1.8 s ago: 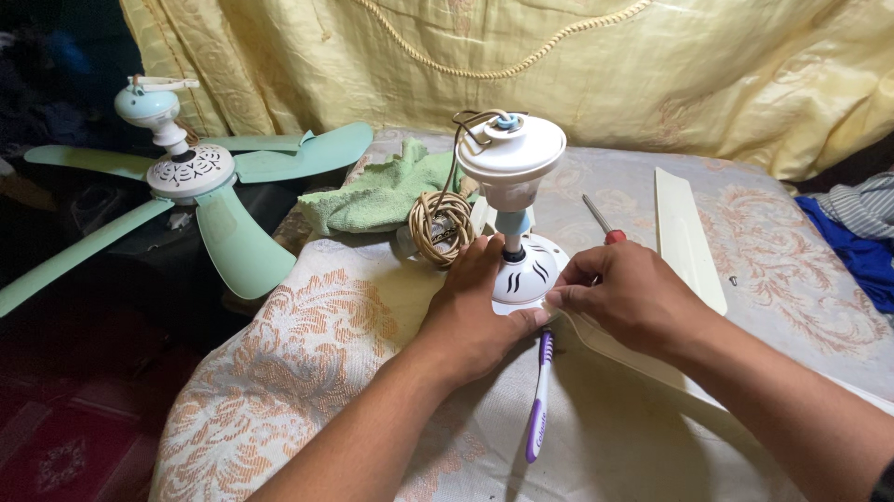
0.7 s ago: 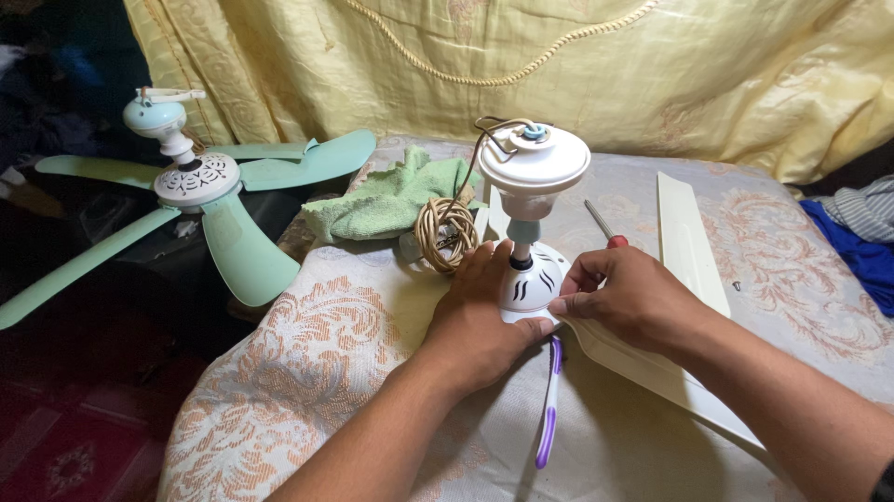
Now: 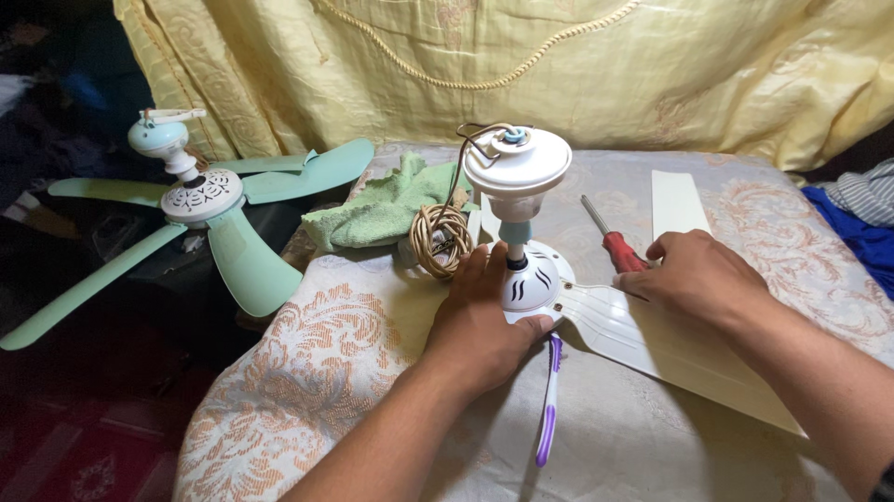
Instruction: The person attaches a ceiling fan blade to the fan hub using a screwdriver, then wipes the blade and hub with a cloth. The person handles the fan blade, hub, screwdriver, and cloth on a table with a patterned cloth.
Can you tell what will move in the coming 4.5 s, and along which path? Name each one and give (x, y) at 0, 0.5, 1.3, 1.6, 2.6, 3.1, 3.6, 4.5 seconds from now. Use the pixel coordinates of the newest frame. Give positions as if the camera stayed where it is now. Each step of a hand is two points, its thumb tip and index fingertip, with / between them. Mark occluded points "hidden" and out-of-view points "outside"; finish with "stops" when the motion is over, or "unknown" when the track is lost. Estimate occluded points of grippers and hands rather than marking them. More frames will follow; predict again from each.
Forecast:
red-handled screwdriver: (615, 245) (645, 213) (666, 213) (659, 216) (636, 209) (613, 215) (597, 215) (596, 218)
right hand: (616, 285)/(651, 267) (659, 224)/(660, 243) (698, 150)/(678, 184) (687, 154)/(669, 186) (637, 167)/(633, 160) (592, 171)/(616, 172) (602, 156)/(614, 163) (632, 118)/(628, 157)

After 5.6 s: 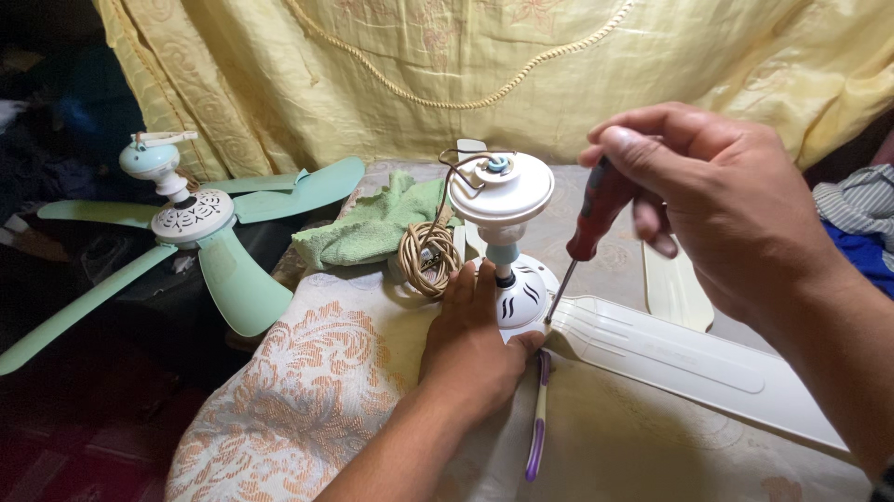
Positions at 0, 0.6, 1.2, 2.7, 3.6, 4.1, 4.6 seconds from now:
red-handled screwdriver: (588, 234) (602, 234) (597, 237) (596, 242) (592, 242) (605, 246) (616, 250)
right hand: (619, 139)/(594, 160) (659, 137)/(603, 144) (622, 151)/(599, 142) (626, 145)/(616, 157) (622, 158)/(610, 166) (643, 159)/(612, 176) (656, 181)/(634, 184)

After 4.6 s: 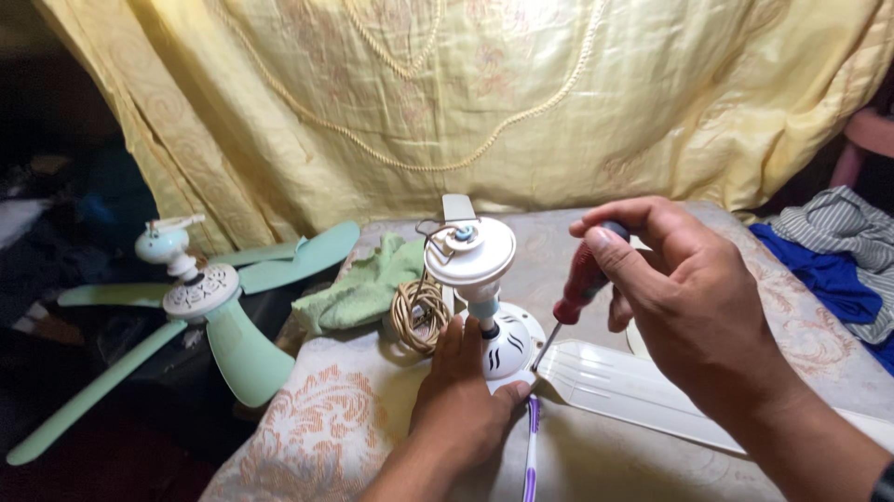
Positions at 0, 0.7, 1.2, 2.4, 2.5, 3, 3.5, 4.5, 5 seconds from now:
red-handled screwdriver: (574, 298) (568, 305) (541, 310) (548, 298) (541, 295) (549, 302) (542, 300) (535, 305) (545, 300)
left hand: (521, 383)/(468, 310) (516, 395)/(464, 317) (517, 404)/(470, 318) stops
right hand: (598, 237)/(583, 237) (567, 255)/(565, 242) (543, 264)/(527, 257) (548, 238)/(538, 222) (557, 247)/(529, 228) (544, 263)/(550, 225) (568, 242)/(544, 241) (553, 240)/(527, 246) (560, 226)/(542, 241)

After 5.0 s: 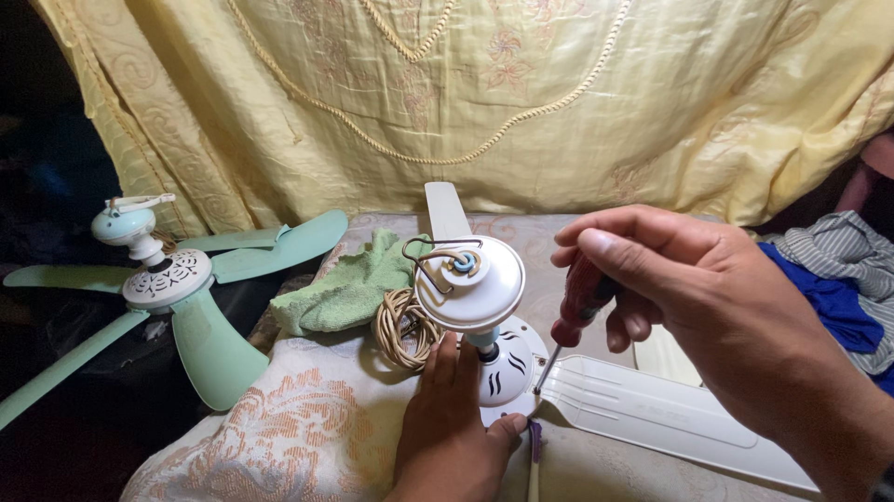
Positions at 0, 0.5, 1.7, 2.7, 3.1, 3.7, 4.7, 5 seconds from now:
red-handled screwdriver: (571, 321) (561, 326) (568, 318) (561, 316) (568, 319) (572, 308) (563, 314) (550, 320)
left hand: (519, 424)/(464, 334) (520, 425)/(462, 332) (519, 423)/(466, 328) (516, 418)/(465, 327) (517, 357)/(484, 330) (472, 247)/(439, 315) (503, 237)/(479, 221) (502, 239)/(472, 217)
right hand: (596, 238)/(569, 253) (577, 264)/(559, 258) (584, 242)/(558, 247) (595, 242)/(556, 242) (587, 247)/(578, 247) (610, 234)/(590, 237) (576, 242)/(560, 236) (554, 287)/(528, 247)

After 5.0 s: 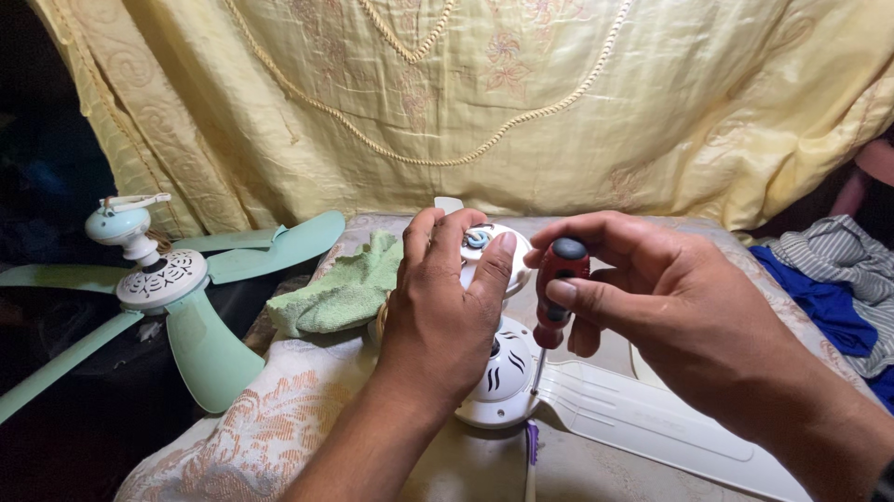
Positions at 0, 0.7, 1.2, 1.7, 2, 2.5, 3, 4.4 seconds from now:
red-handled screwdriver: (552, 322) (613, 278) (824, 308) (728, 335) stops
green cloth: (335, 293) (335, 293) (335, 293) (335, 293) (335, 293) (335, 293) (334, 269) (649, 445)
white ceiling fan hub: (496, 332) (489, 324) (488, 324) (487, 324) (480, 323) (490, 317) stops
left hand: (506, 242)/(475, 220) (490, 232)/(465, 219) (489, 232)/(466, 220) (491, 234)/(460, 221) (479, 219)/(416, 191) (360, 318)/(305, 260) (278, 254)/(290, 276) (531, 359)/(559, 392)
right hand: (557, 289)/(531, 250) (632, 227)/(610, 209) (840, 300)/(794, 306) (781, 331)/(760, 339) (780, 315)/(768, 321) (743, 302)/(711, 307) (701, 319)/(675, 332) (645, 371)/(625, 345)

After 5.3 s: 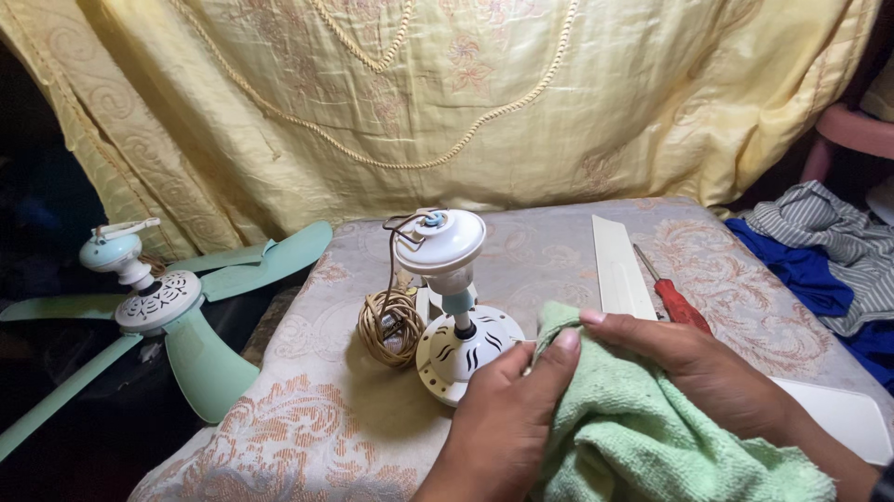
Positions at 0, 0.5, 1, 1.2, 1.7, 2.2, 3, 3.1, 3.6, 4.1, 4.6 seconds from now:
green cloth: (629, 418) (581, 378) (603, 404) (618, 394) (704, 345) (549, 354) (529, 344) (530, 345) (526, 339) (521, 325) (536, 347)
left hand: (565, 333)/(589, 345) (470, 291)/(535, 310) (525, 332)/(513, 361) (495, 344)/(501, 370) (468, 327)/(446, 320) (485, 339)/(458, 309) (495, 356)/(447, 304) (494, 356)/(447, 304) (493, 354)/(450, 307) stops
right hand: (591, 315)/(563, 319) (611, 311)/(533, 351) (607, 343)/(542, 351) (634, 371)/(591, 363) (700, 299)/(717, 283) (561, 348)/(566, 317) (507, 348)/(525, 348) (511, 353)/(521, 349) (508, 340)/(517, 338) (519, 323)/(523, 329) (528, 350)/(533, 355)

